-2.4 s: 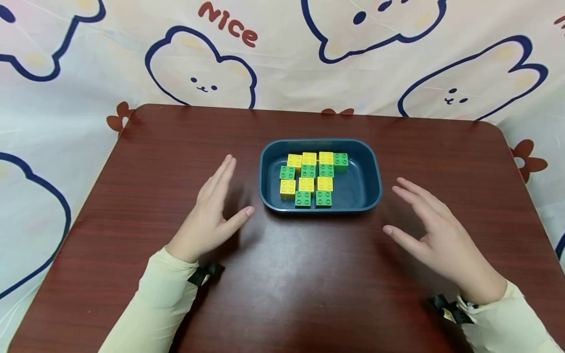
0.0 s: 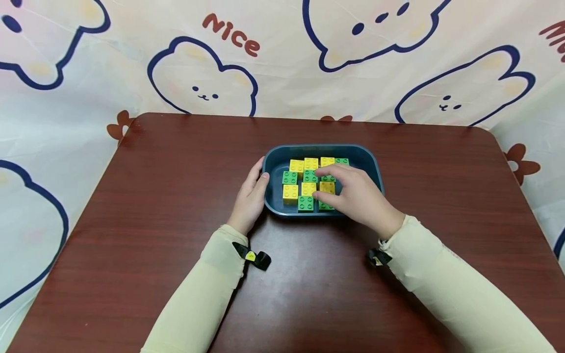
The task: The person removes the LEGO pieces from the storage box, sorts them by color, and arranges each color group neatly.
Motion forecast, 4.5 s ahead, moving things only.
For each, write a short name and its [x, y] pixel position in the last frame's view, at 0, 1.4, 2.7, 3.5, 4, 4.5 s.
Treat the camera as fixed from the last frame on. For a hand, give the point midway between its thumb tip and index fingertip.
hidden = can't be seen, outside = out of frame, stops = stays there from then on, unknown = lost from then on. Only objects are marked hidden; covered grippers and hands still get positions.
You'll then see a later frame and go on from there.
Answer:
yellow square LEGO brick: [290, 194] [290, 194] [290, 191] [295, 192] [291, 214] [289, 235]
right hand: [308, 185] [286, 191] [282, 192] [289, 192] [285, 215] [283, 236]

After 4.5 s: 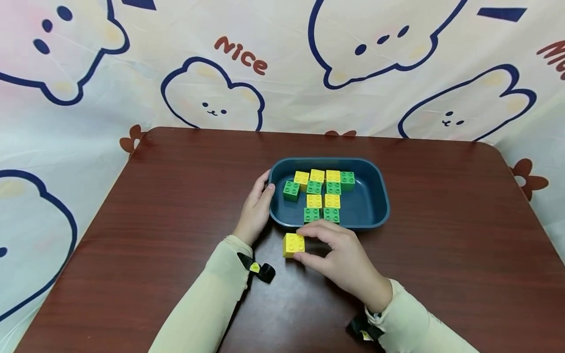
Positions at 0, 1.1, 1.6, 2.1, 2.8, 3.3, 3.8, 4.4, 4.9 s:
yellow square LEGO brick: [294, 245] [290, 259] [290, 258] [289, 258] [291, 257] [293, 252] stops
right hand: [288, 246] [283, 261] [283, 257] [284, 253] [284, 257] [287, 251] [288, 249] [315, 220] [334, 202]

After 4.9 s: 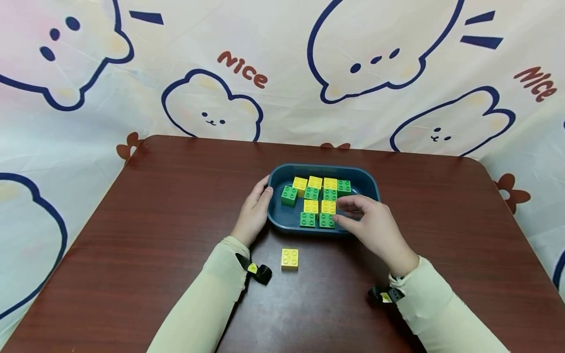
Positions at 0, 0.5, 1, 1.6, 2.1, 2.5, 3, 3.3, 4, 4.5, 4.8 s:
yellow square LEGO brick: [328, 207] [328, 207] [328, 207] [328, 206] [328, 207] [328, 205] [327, 203] [326, 203] [324, 223] [316, 241] [314, 245]
right hand: [329, 210] [331, 209] [329, 206] [326, 207] [324, 207] [324, 207] [325, 204] [324, 205] [324, 225] [315, 243] [313, 248]

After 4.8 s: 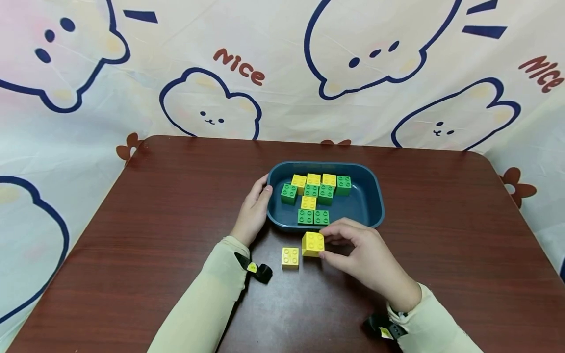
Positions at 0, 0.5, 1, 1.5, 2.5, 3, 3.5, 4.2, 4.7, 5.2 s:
yellow square LEGO brick: [313, 244] [310, 250] [308, 256] stops
right hand: [312, 246] [309, 252] [306, 258] [305, 260] [305, 261] [305, 259] [307, 255] [312, 241] [316, 223] [312, 211]

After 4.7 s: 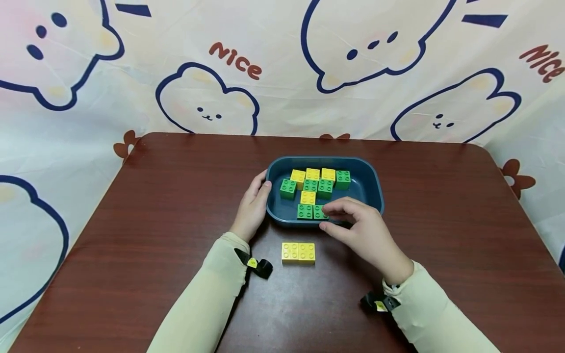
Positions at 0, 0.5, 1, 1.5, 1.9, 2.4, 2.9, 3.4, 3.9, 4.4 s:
right hand: [315, 218] [311, 206] [309, 204] [304, 202] [303, 198] [300, 198] [300, 196] stops

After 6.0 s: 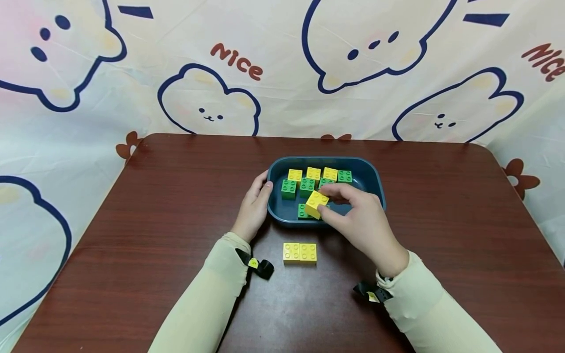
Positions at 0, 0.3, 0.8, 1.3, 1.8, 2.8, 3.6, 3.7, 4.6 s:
yellow square LEGO brick: [316, 204] [322, 216] [326, 229] [328, 239] [327, 247] [325, 252] stops
right hand: [314, 201] [321, 211] [324, 224] [325, 236] [322, 244] [319, 250] stops

